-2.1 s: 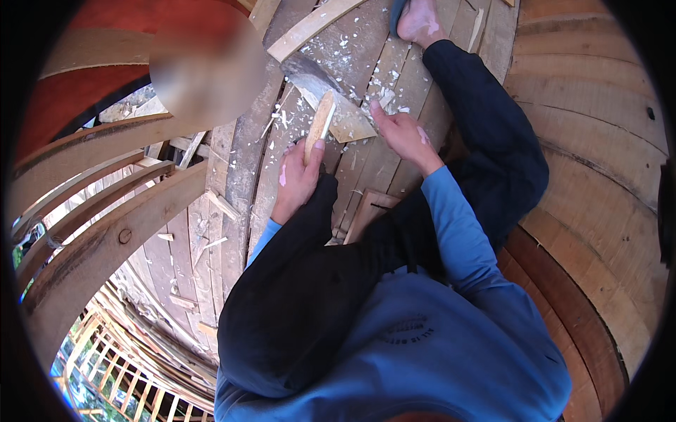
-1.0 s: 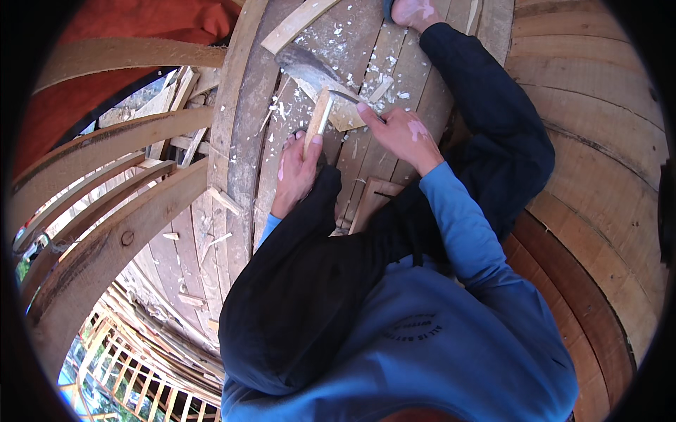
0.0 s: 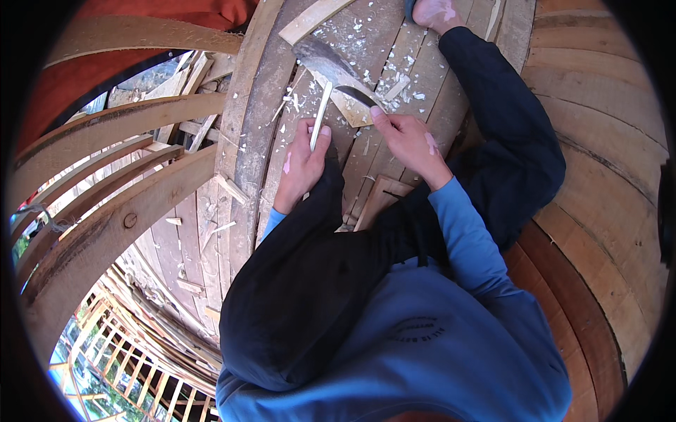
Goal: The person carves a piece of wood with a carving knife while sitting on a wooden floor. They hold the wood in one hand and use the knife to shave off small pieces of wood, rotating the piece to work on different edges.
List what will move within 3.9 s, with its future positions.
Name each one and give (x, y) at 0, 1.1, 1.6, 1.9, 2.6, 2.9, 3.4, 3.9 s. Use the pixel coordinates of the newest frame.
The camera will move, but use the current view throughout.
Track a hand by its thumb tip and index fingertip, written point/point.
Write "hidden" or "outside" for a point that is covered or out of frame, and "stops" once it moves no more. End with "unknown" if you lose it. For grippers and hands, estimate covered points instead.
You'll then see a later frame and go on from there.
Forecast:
flat pointed wooden slat: (316, 133) (319, 132) (334, 130) (335, 129) (346, 133) (331, 129) (350, 135) (317, 125)
curved carving knife: (370, 103) (360, 113) (372, 92) (387, 108) (368, 107) (367, 114) (362, 103) (405, 104)
left hand: (325, 129)/(317, 130) (328, 134)/(319, 138) (338, 137)/(326, 135) (344, 129)/(333, 137) (339, 140)/(325, 135) (335, 137)/(323, 136) (336, 145)/(324, 136) (332, 128)/(307, 121)
right hand: (371, 110)/(388, 138) (364, 117)/(387, 138) (375, 96)/(385, 124) (388, 112)/(401, 143) (371, 114)/(389, 136) (370, 118)/(391, 148) (361, 111)/(378, 132) (380, 103)/(386, 112)

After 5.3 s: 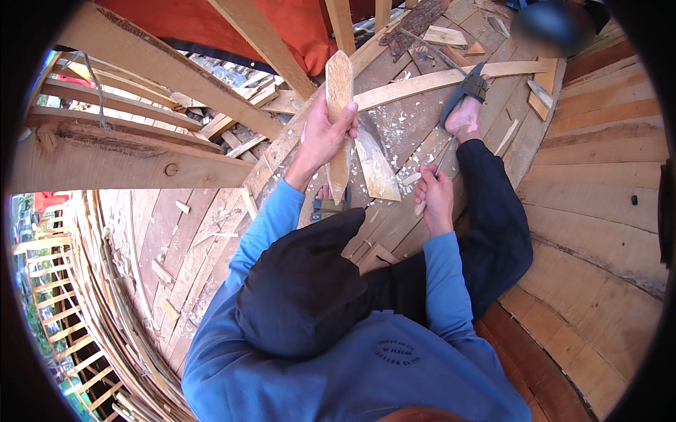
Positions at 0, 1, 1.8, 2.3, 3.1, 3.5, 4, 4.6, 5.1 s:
flat pointed wooden slat: (339, 124) (333, 134) (332, 135) (332, 136) (331, 139) (331, 142) (329, 145) (337, 160) (351, 197)
curved carving knife: (436, 172) hidden (429, 174) (429, 175) (427, 174) (427, 175) (424, 176) (402, 169) (379, 200)
left hand: (355, 102)/(352, 96) (348, 108)/(345, 104) (346, 110)/(344, 106) (346, 110)/(343, 107) (348, 113)/(344, 109) (348, 116)/(343, 112) (347, 119)/(343, 113) (350, 163)/(355, 153) (351, 206)/(345, 200)

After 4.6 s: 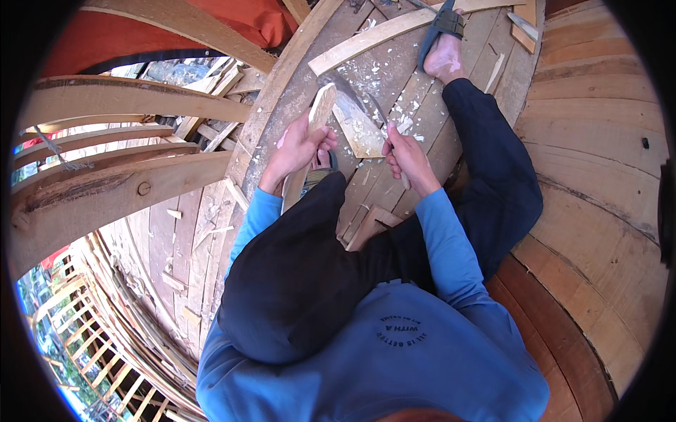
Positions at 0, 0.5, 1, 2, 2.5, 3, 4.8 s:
flat pointed wooden slat: (312, 129) (338, 163) (347, 154) (352, 151) stops
curved carving knife: (386, 124) (367, 161) (376, 159) stops
left hand: (326, 129)/(330, 117) (340, 172)/(333, 166) (346, 162)/(340, 152) (355, 156)/(345, 155) (351, 157)/(339, 155) stops
right hand: (389, 126)/(386, 154) (372, 162)/(382, 190) (380, 161)/(389, 195) (382, 162)/(384, 192) (381, 164)/(378, 191) (375, 164)/(376, 185) (377, 159)/(372, 186)

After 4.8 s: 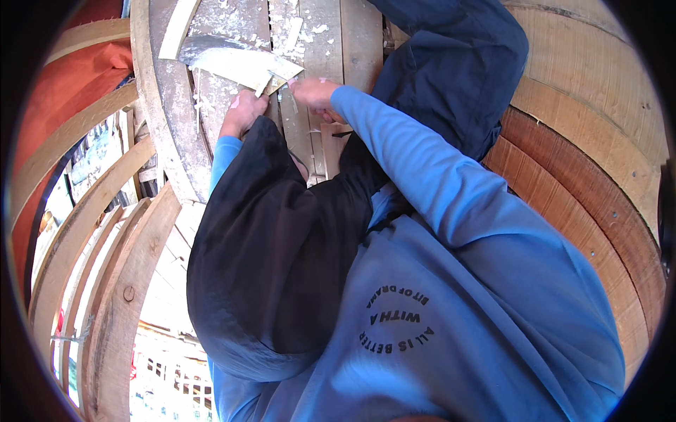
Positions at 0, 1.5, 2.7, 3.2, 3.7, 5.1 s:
flat pointed wooden slat: (260, 90) (210, 85) (246, 86) (218, 98) (219, 99) (231, 91)
curved carving knife: (287, 80) (299, 60) (281, 78) (279, 84) (270, 71) (288, 91)
left hand: (264, 98)/(253, 102) (225, 82)/(215, 82) (252, 88)/(245, 90) (224, 103)/(214, 104) (225, 103)/(211, 100) (238, 93)/(229, 98)
right hand: (288, 81)/(303, 109) (301, 64)/(324, 88) (278, 76)/(309, 97) (284, 87)/(311, 99) (278, 70)/(304, 78) (295, 91)/(321, 97)

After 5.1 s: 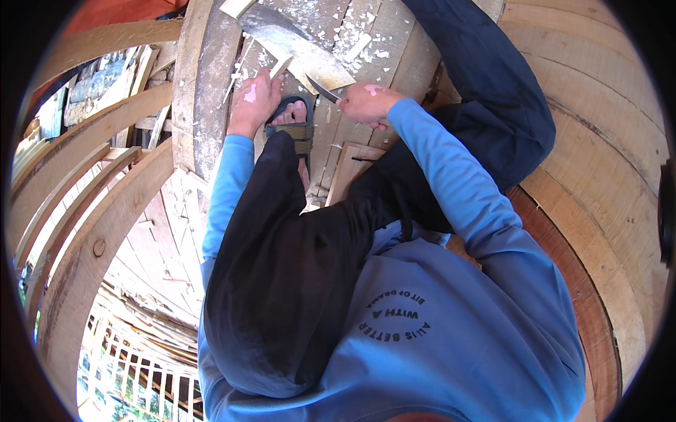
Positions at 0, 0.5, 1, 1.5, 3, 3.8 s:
flat pointed wooden slat: (276, 73) (285, 73) (291, 78) (292, 76) (289, 74) (294, 70)
curved carving knife: (333, 98) (346, 64) (331, 81) (326, 87) (317, 81) (322, 70)
left hand: (283, 78)/(270, 78) (289, 78)/(278, 76) (292, 85)/(284, 83) (293, 86)/(277, 88) (291, 86)/(274, 86) (294, 80)/(274, 80)
right hand: (340, 102)/(360, 116) (351, 68)/(371, 95) (332, 81)/(347, 110) (329, 95)/(336, 102) (323, 83)/(328, 93) (321, 74)/(327, 78)

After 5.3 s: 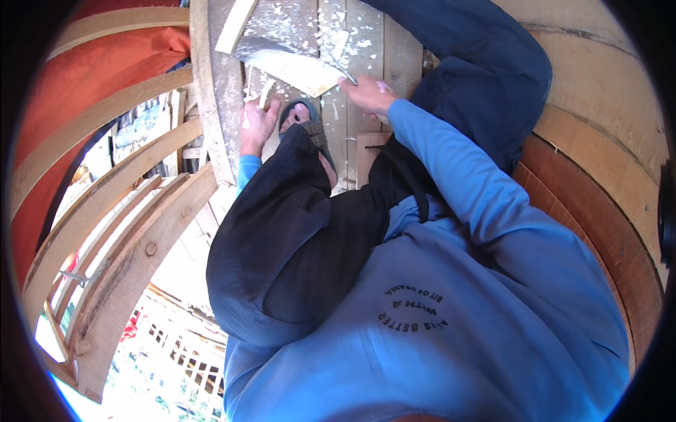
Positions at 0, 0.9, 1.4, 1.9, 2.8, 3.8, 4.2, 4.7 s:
flat pointed wooden slat: (264, 97) (218, 134) (225, 127) (227, 126) (247, 111) (257, 114) stops
curved carving knife: (350, 78) (294, 41) (237, 74) (230, 91) (259, 79) (269, 60) (261, 103) (291, 47)
left hand: (275, 99)/(269, 105) (212, 102)/(234, 107) (229, 96)/(239, 89) (236, 106)/(233, 99) (254, 92)/(265, 99) (264, 112)/(253, 115) (264, 113)/(249, 117) (269, 111)/(248, 109)
right hand: (339, 80)/(356, 101) (312, 67)/(293, 34) (280, 87)/(241, 70) (276, 95)/(229, 83) (302, 91)/(264, 71) (292, 73)/(268, 54) (302, 111)/(264, 92) (287, 75)/(271, 24)

